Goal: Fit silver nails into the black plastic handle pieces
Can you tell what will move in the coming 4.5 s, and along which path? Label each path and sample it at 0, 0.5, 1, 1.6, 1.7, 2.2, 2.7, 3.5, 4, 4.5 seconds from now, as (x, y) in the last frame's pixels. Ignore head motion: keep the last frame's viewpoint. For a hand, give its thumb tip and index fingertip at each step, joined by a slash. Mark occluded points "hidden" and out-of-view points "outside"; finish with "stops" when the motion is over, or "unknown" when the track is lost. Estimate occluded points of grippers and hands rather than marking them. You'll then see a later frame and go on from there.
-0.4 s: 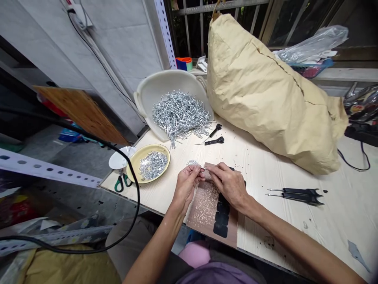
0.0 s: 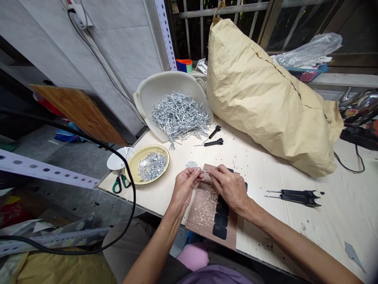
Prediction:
small bunch of silver nails: (204, 172) (209, 178) (208, 179) (208, 180) (210, 180) (218, 179) (225, 210) (234, 171) (228, 192) (227, 196)
left hand: (202, 171)/(201, 171) (208, 175)/(206, 175) (206, 175)/(204, 176) (208, 177)/(206, 179) (208, 177)/(206, 179) (213, 176)/(213, 176) (208, 186)/(207, 177) stops
right hand: (212, 176)/(208, 173) (216, 179)/(215, 180) (217, 179)/(213, 178) (213, 180)/(214, 186) (215, 180)/(214, 183) (226, 182)/(225, 182) (235, 198)/(231, 201) (239, 183)/(237, 187) (236, 181)/(236, 187) (234, 192)/(234, 197)

